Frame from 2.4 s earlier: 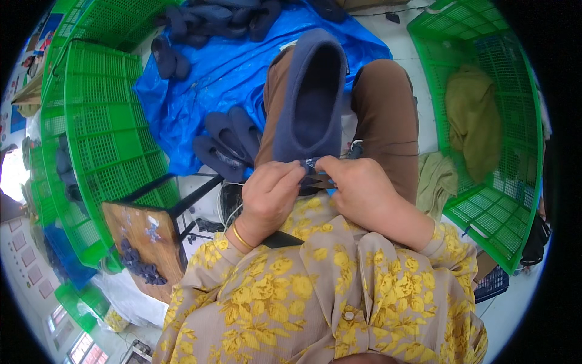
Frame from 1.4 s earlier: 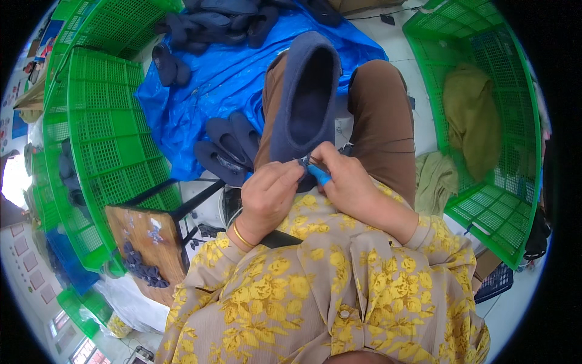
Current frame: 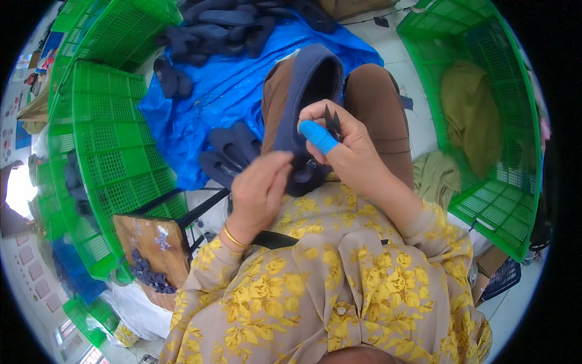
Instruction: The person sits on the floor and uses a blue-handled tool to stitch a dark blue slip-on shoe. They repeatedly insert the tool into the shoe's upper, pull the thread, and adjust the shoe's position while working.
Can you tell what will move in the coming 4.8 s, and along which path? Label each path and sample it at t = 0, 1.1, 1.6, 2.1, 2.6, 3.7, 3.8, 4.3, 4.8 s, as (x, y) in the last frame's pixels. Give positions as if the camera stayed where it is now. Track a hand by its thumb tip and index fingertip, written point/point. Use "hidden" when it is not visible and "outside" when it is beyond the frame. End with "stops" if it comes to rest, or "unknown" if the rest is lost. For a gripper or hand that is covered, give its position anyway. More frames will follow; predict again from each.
dark blue slip-on shoe with bow: (302, 105) (311, 158) (313, 168) (314, 159) (323, 148) (326, 147) (328, 147) (335, 145) (340, 140)
black thread snips: (334, 127) (351, 159) (347, 158) (365, 157) (382, 146) (408, 148) stops
left hand: (288, 170)/(291, 156) (329, 97)/(321, 95) (371, 120)/(371, 114) (177, 77)/(178, 85) (151, 112)/(158, 111) (293, 86)/(282, 97) (332, 104)/(317, 111) (335, 108)/(328, 113) (345, 116)/(353, 92)
right hand: (302, 129)/(301, 129) (337, 193)/(318, 175) (333, 192)/(319, 180) (348, 186)/(344, 177) (361, 170)/(356, 153) (393, 146)/(390, 143) (393, 147)/(390, 144) (472, 247)/(471, 247) (404, 157)/(405, 141)

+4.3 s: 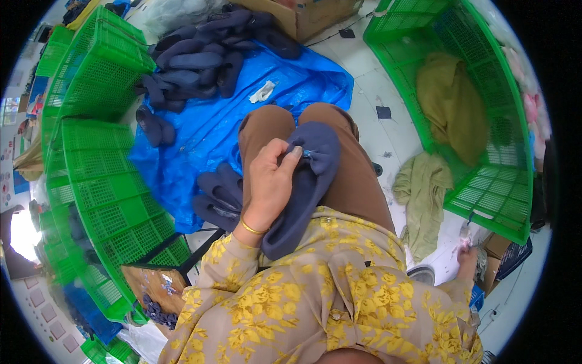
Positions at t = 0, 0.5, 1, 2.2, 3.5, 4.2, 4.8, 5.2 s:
black thread snips: (381, 174) (384, 171) (387, 159) (376, 145) (362, 152) (357, 151) (352, 154) (349, 156)
sewing needle with dark thread: hidden hidden (330, 150) (341, 143) (319, 160) (314, 159) stops
left hand: (300, 152)/(294, 157) (307, 161)/(313, 135) (309, 142)/(310, 145) (305, 129)/(291, 143) unknown
right hand: (470, 240)/(469, 241) (378, 181)/(377, 165) (355, 146)/(360, 162) (357, 140)/(366, 160) (342, 175)/(327, 160) (337, 175)/(322, 164) (334, 174)/(320, 160) (327, 174)/(320, 160)

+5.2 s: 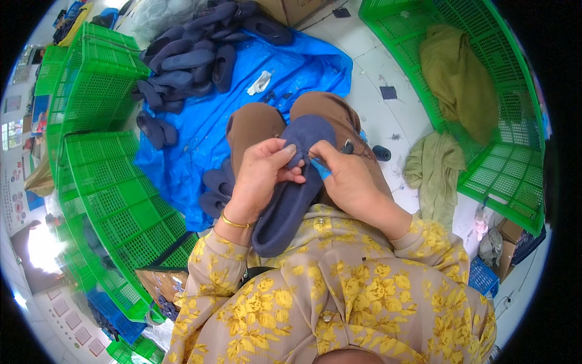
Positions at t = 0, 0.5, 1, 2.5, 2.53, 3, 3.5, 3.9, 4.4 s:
dark blue slip-on shoe with bow: (291, 188) (290, 191) (297, 185) (302, 174) (296, 176) (301, 191) (304, 187) (301, 190) (305, 192)
black thread snips: (347, 148) (343, 146) (350, 125) hidden hidden hidden hidden (355, 134) (371, 134)
left hand: (292, 145)/(297, 150) (293, 146)/(299, 150) (304, 147)/(305, 147) (296, 135)/(296, 140) (295, 135)/(294, 140) (320, 147)/(303, 151) (302, 160)/(300, 157) (298, 167)/(299, 168) (306, 162)/(308, 163)
right hand: (326, 170)/(316, 156) (314, 163)/(314, 141) (323, 149)/(309, 138) unknown

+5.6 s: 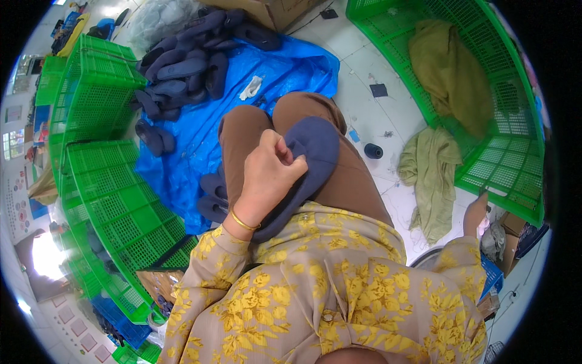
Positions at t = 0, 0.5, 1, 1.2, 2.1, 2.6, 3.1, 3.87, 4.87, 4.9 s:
dark blue slip-on shoe with bow: (298, 180) (293, 179) (295, 160) (294, 156) (302, 161) (292, 177) (292, 176) (288, 176) stops
black thread snips: hidden (361, 168) (373, 167) (350, 150) (397, 120) (488, 162) (499, 170) (389, 147) (352, 138) (355, 140)
sewing needle with dark thread: hidden (334, 160) hidden hidden (358, 138) hidden hidden (352, 149) hidden hidden
left hand: (300, 158)/(283, 155) (290, 154)/(286, 154) (310, 181)/(306, 182) (307, 186)/(304, 188) (308, 172)/(307, 169) (295, 157)/(291, 157) (302, 162)/(302, 159) (295, 153)/(293, 155) (260, 185)/(255, 174) (255, 189)/(250, 176)
right hand: (477, 197)/(482, 190) (351, 174)/(348, 158) (355, 189)/(341, 172) (339, 179)/(315, 169) (381, 117)/(369, 112) (492, 155)/(490, 153) (503, 165)/(503, 159) (365, 164)/(363, 146) (326, 165)/(316, 145) (330, 165)/(319, 148)

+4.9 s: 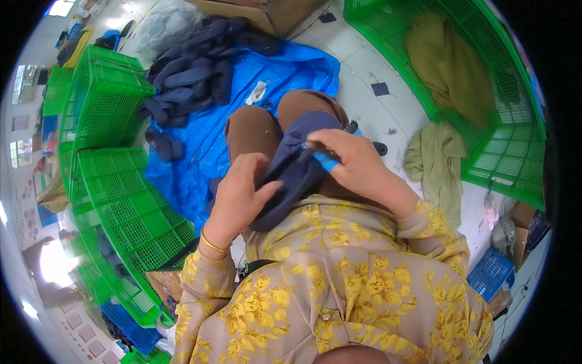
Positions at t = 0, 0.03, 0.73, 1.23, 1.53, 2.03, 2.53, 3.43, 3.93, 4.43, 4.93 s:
dark blue slip-on shoe with bow: (293, 171) (294, 171) (88, 272) hidden hidden hidden hidden hidden hidden hidden hidden
plain dark blue slip-on shoe: hidden hidden (246, 193) (246, 193) (253, 189) (193, 149) (300, 167) (301, 160) stops
small dark blue fabric bow: hidden hidden hidden hidden hidden hidden hidden (174, 287) (248, 217) (301, 212) (297, 224)
black thread snips: (351, 130) (354, 132) (372, 120) (342, 139) (358, 136) (340, 130) (389, 128) (470, 99) (439, 131) (367, 191) (360, 199)
left hand: (266, 179)/(261, 169) (261, 183)/(256, 172) (111, 253)/(116, 245) (247, 189)/(250, 188) (274, 209)/(275, 205) (216, 185)/(218, 181) (250, 195)/(258, 186) (175, 289)/(175, 292) (234, 223)/(237, 222) (294, 221)/(294, 206) (291, 228)/(290, 214)
right hand: (328, 157)/(317, 138) (332, 157)/(320, 142) (363, 128)/(358, 125) (339, 135)/(330, 129) (353, 137)/(345, 128) (333, 128)/(328, 122) (379, 128)/(373, 128) (472, 92)/(465, 83) (322, 211)/(305, 198) (333, 217)/(320, 208) (337, 228)/(320, 218)

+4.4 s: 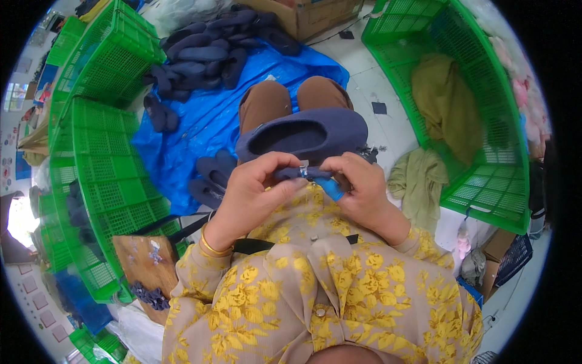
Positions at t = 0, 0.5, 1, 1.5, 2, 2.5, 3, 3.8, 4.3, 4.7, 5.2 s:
small dark blue fabric bow: (304, 173) (299, 183) (300, 187) (301, 192) (301, 195) (302, 196) (304, 196) (301, 197) (314, 188) (303, 170) (330, 165)
black thread snips: (367, 157) (363, 162) (352, 177) (349, 176) (344, 179) (342, 180) (341, 180) (338, 180) (441, 129) (409, 147) (376, 163)
sewing needle with dark thread: hidden hidden (308, 187) (308, 189) (308, 191) (308, 191) (310, 191) (366, 166) (404, 149) hidden hidden
left hand: (297, 179)/(298, 165) (292, 189)/(293, 174) (294, 193)/(295, 179) (295, 195)/(300, 182) (297, 200)/(302, 184) (298, 201)/(302, 185) (302, 199)/(304, 185) (308, 204)/(310, 191) (306, 192)/(311, 185) (295, 169)/(298, 169) (326, 163)/(321, 169)
right hand: (332, 185)/(324, 169) (337, 192)/(325, 177) (346, 197)/(318, 183) (336, 201)/(311, 185) (337, 204)/(312, 190) (338, 206)/(308, 192) (325, 201)/(311, 192) (324, 207)/(313, 192) (426, 126)/(423, 112) unknown

